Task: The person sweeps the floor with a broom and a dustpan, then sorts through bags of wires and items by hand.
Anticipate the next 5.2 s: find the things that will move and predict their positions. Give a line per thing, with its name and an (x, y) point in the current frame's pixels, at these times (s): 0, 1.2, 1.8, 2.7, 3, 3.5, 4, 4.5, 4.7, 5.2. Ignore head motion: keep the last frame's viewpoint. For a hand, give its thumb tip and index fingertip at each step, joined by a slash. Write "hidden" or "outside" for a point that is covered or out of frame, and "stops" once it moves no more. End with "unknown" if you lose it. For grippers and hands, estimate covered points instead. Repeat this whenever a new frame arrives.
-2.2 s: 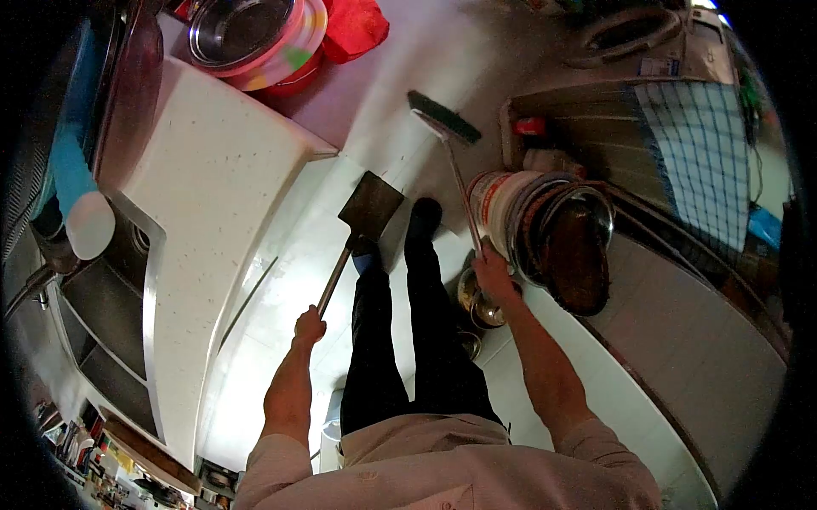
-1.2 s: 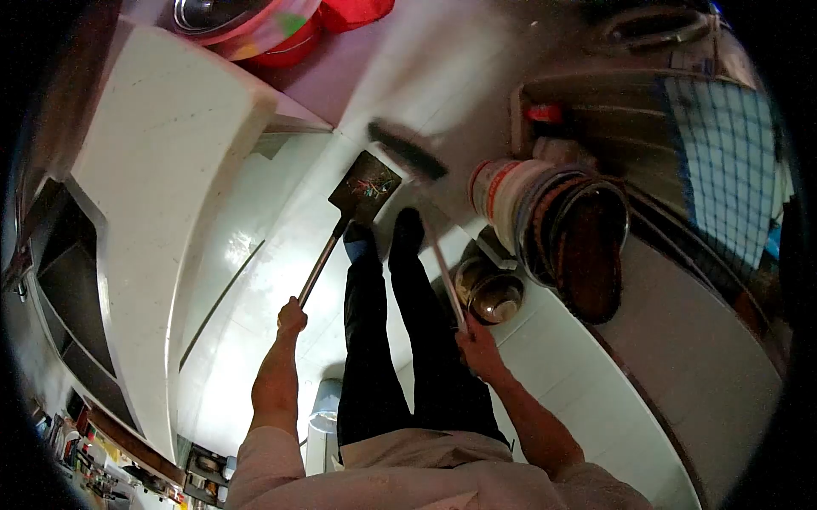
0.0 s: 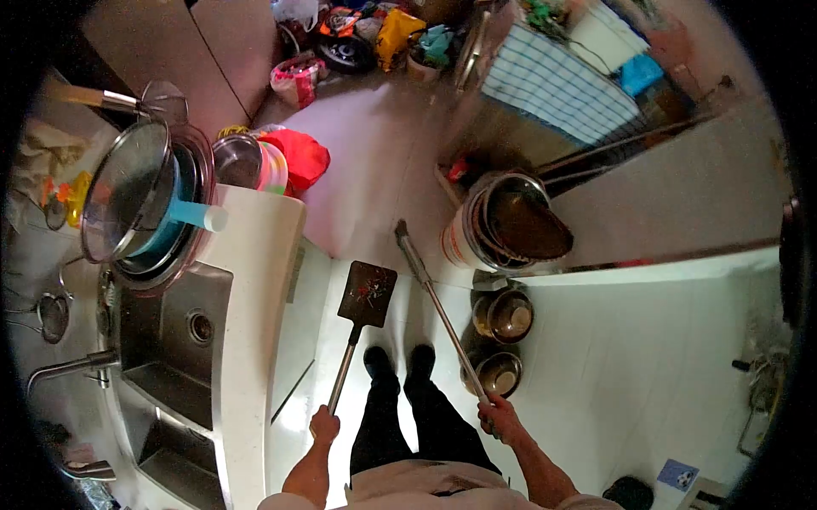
green-bristled broom: (426, 283) (428, 448) (426, 489) outside outside outside outside outside (474, 493) (404, 416)
metal shovel-style dustpan: (357, 326) (448, 434) outside outside outside outside outside outside (411, 478) (356, 457)
left hand: (332, 417)/(327, 413) (352, 488)/(348, 483) outside outside outside outside outside outside outside/(358, 509) (330, 498)/(325, 498)
right hand: (479, 405)/(480, 391) (426, 508)/(425, 496) outside outside outside outside outside outside outside (385, 459)/(387, 456)

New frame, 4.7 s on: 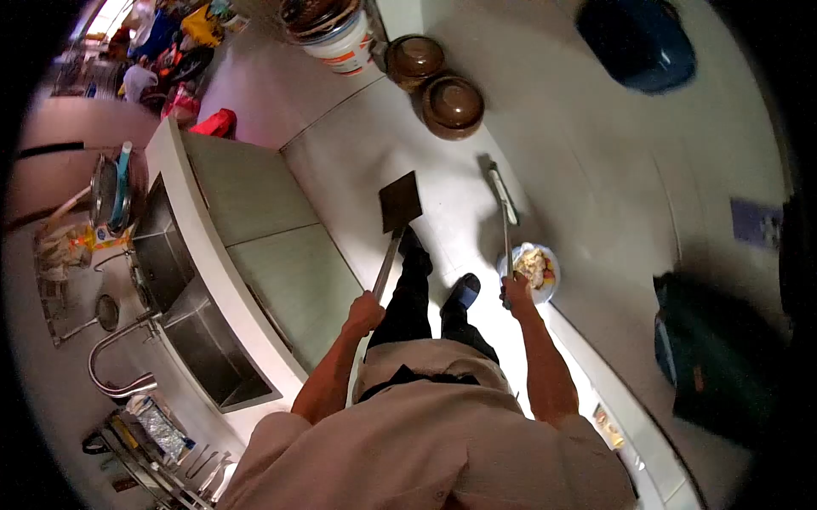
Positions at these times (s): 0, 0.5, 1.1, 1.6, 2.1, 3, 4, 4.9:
green-bristled broom: (506, 217) (365, 185) (293, 137) (294, 166) (317, 167) (350, 252) (386, 271) (511, 272)
metal shovel-style dustpan: (398, 231) (336, 246) (330, 237) (338, 243) (349, 261) (368, 280) (383, 298) (472, 301)
left hand: (379, 310)/(373, 306) (336, 306)/(336, 311) (348, 287)/(345, 291) (359, 292)/(355, 296) (372, 321)/(364, 320) (384, 341)/(382, 338) (398, 362)/(394, 356) (421, 377)/(419, 365)
right hand: (503, 277)/(503, 276) (381, 237)/(381, 234) (335, 148)/(339, 144) (348, 169)/(345, 160) (375, 173)/(381, 167) (422, 270)/(422, 261) (444, 312)/(444, 302) (554, 395)/(558, 372)

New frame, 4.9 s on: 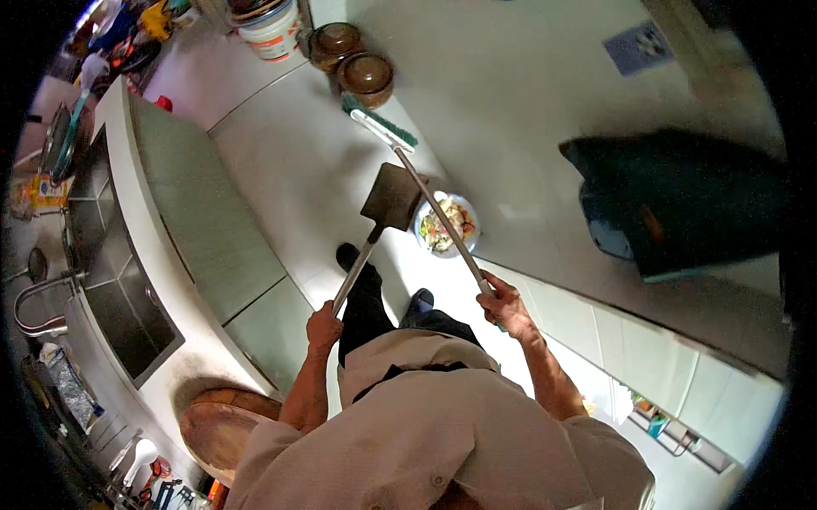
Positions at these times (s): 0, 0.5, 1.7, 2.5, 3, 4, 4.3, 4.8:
green-bristled broom: (403, 158) (510, 228) (460, 240) (290, 129) (264, 72) (157, 8) (141, 3) (116, 9)
metal shovel-style dustpan: (379, 227) (484, 289) (392, 298) (272, 219) (231, 137) (152, 25) (130, 20) (110, 29)
left hand: (331, 316)/(329, 303) (427, 363)/(415, 365) (389, 358)/(382, 375) (301, 276)/(300, 283) (252, 186)/(248, 198) (162, 35)/(162, 42) (137, 26)/(138, 31) (116, 35)/(115, 38)
right hand: (479, 297)/(480, 276) (539, 370)/(547, 347) (513, 352)/(516, 330) (413, 229)/(412, 201) (319, 87)/(323, 90) (177, 2)/(182, 4) outside (126, 7)/(128, 7)

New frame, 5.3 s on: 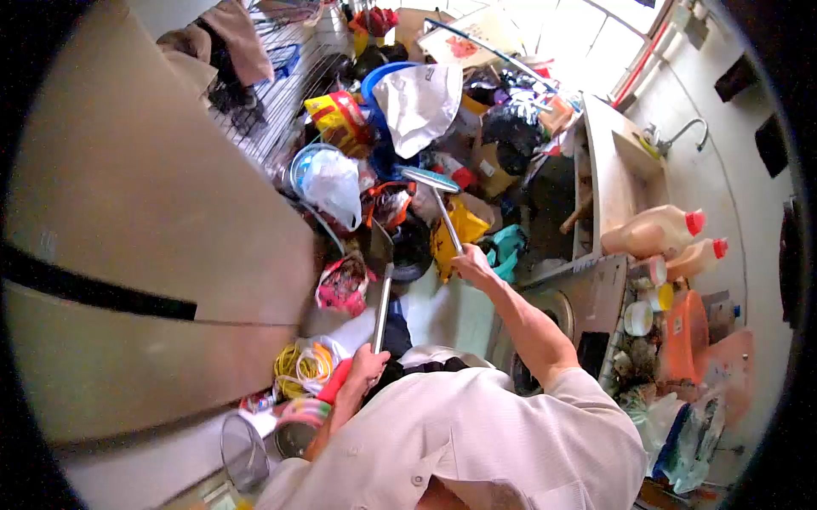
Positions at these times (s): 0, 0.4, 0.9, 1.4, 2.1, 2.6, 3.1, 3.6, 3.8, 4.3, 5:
green-bristled broom: (439, 201) (423, 78) (410, 56) (426, 101) (433, 55) (471, 62) (502, 65) (501, 101) (504, 114) (495, 96) (507, 104)
metal shovel-style dustpan: (388, 270) (379, 212) (371, 206) (382, 188) (372, 175) (376, 162) (446, 124) (439, 80) (419, 60) (428, 55) (437, 75)
white woven sack: (419, 106) (401, 70) (403, 60) (407, 56) (408, 56) (418, 58) (431, 47) (440, 45) (418, 47) (421, 50) (409, 48)
left hand: (387, 354)/(383, 358) (357, 288)/(351, 290) (360, 277)/(356, 277) (384, 264)/(373, 264) (374, 246)/(366, 250) (370, 238)/(363, 240) (406, 171)/(404, 172) (421, 98)/(418, 98) (409, 83)/(406, 84) (407, 86)/(409, 89) (410, 91)/(410, 92)
right hand: (455, 264)/(457, 260) (441, 128)/(446, 120) (431, 100)/(436, 90) (474, 174)/(476, 158) (478, 148)/(479, 129) (487, 154)/(494, 137) (513, 170)/(523, 153) (513, 204)/(524, 186) (513, 211)/(524, 194) (517, 191)/(526, 174) (525, 192)/(533, 178)

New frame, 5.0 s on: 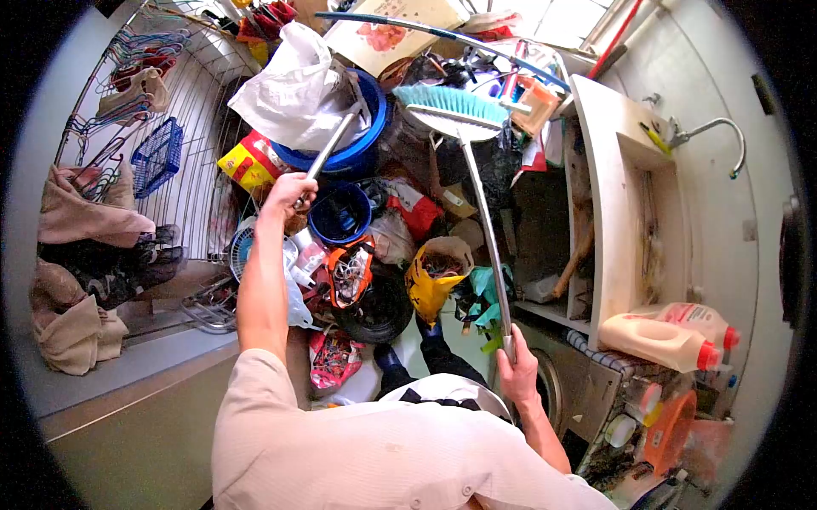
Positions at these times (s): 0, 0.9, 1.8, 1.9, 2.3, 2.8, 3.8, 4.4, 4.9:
green-bristled broom: (467, 150) (399, 130) (308, 162) (310, 166) (275, 95) (315, 143) stops
metal shovel-style dustpan: (351, 115) (346, 126) (336, 144) stops
white woven sack: (294, 97) (298, 90) (289, 128) stops
left hand: (315, 183)/(316, 183) (286, 181)/(282, 190) (349, 411)/(348, 413) (357, 418)/(356, 419) (346, 381)/(345, 380) (345, 397)/(345, 398) (361, 386)/(361, 387) (403, 384)/(403, 384) (393, 379)/(392, 378)
right hand: (503, 351)/(515, 325) (470, 318)/(481, 287) (375, 245)/(376, 234) (382, 256)/(380, 242) (359, 241)/(361, 207) (412, 357)/(416, 350) (460, 445)/(464, 436) (503, 420)/(504, 412) (524, 348)/(527, 340)

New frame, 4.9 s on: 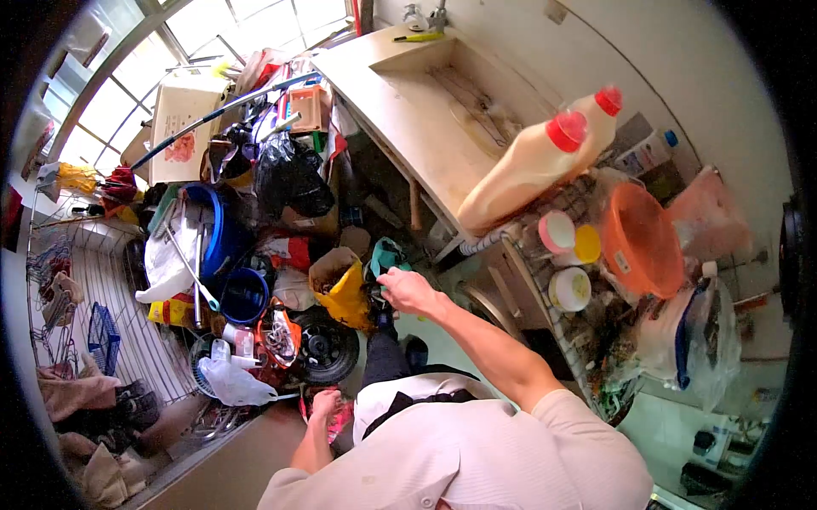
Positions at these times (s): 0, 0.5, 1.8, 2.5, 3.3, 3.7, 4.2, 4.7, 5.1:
left hand: (339, 393)/(341, 394) (303, 314)/(305, 315) (316, 314)/(320, 317) (343, 347)/(346, 349) (348, 372)/(352, 373) (359, 391)/(363, 392) (376, 456)/(377, 455) (352, 407)/(352, 409) (365, 443)/(366, 444)
right hand: (386, 292)/(386, 284) (363, 142)/(365, 147) (350, 203)/(348, 204) (339, 248)/(337, 249) (405, 303)/(403, 304) (406, 321)/(410, 324) (455, 371)/(453, 369) (466, 458)/(463, 459) (491, 434)/(490, 430)

